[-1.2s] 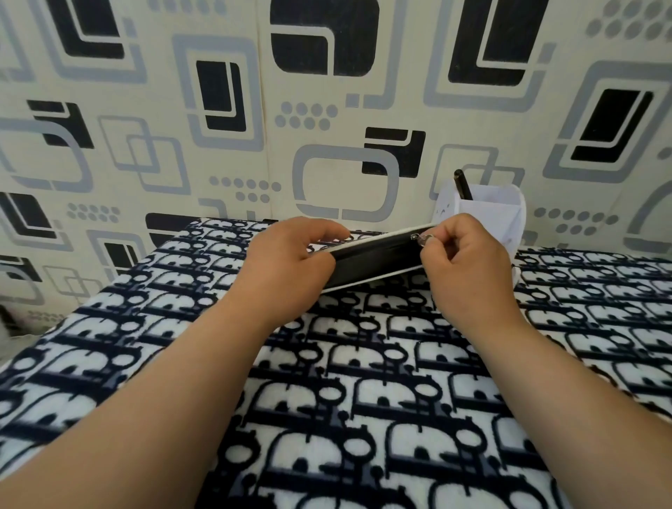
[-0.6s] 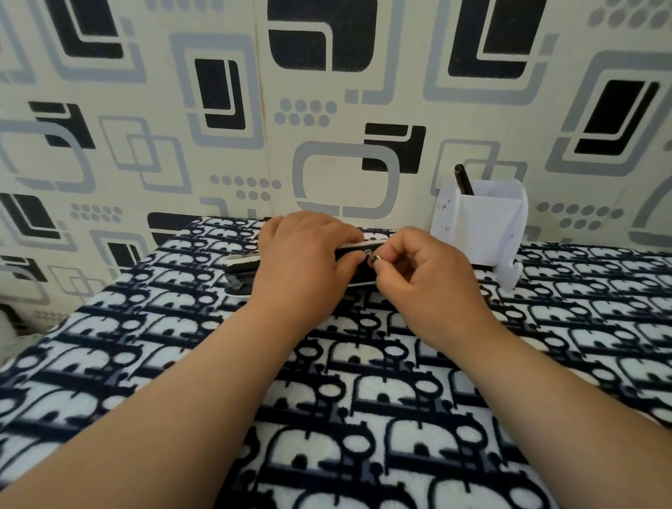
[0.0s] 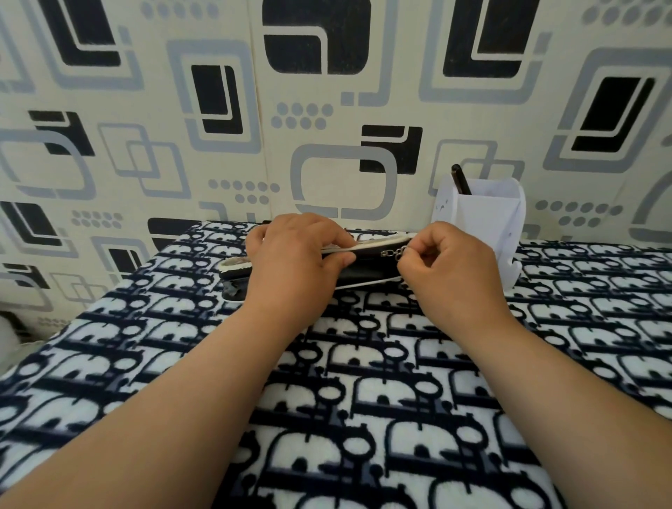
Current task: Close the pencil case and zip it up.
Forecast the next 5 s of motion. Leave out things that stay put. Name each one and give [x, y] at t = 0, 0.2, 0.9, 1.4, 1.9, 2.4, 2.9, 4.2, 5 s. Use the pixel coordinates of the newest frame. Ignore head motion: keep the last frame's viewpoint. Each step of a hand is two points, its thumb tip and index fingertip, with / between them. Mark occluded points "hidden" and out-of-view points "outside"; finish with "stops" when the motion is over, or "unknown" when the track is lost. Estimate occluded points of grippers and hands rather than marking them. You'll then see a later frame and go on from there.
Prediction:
black pencil case with picture lid: [317, 268] [318, 265] [328, 254] [329, 246] [337, 247] [334, 251] [334, 251] [333, 249] [347, 254]
left hand: [350, 246]/[351, 242] [348, 247]/[352, 243] [344, 252]/[354, 244] [336, 253]/[343, 247] [327, 243]/[342, 231] [370, 253]/[372, 237] [356, 253]/[365, 242] [365, 263]/[372, 246] [360, 264]/[366, 256]
right hand: [409, 249]/[407, 256] [416, 245]/[413, 251] [428, 236]/[425, 247] [417, 248]/[425, 254] [407, 244]/[414, 260] [388, 247]/[396, 261] [395, 239]/[402, 255] [383, 256]/[388, 264] [401, 243]/[403, 251]

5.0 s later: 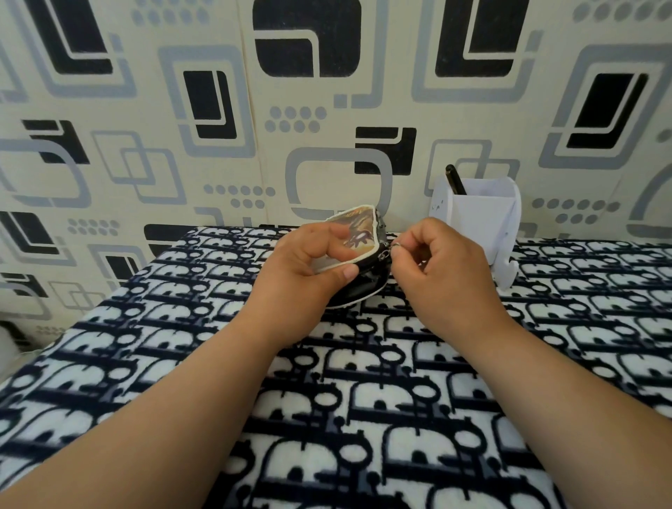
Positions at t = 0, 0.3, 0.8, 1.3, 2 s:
black pencil case with picture lid: [341, 257] [348, 260] [350, 261] [362, 267] [320, 247]
left hand: [354, 267]/[359, 260] [359, 275]/[360, 268] [355, 275]/[358, 269] [364, 294]/[374, 284] [326, 280]/[331, 271]
right hand: [396, 246]/[398, 253] [401, 242]/[403, 249] [400, 245]/[402, 254] [399, 236]/[395, 251] [343, 250]/[347, 235]

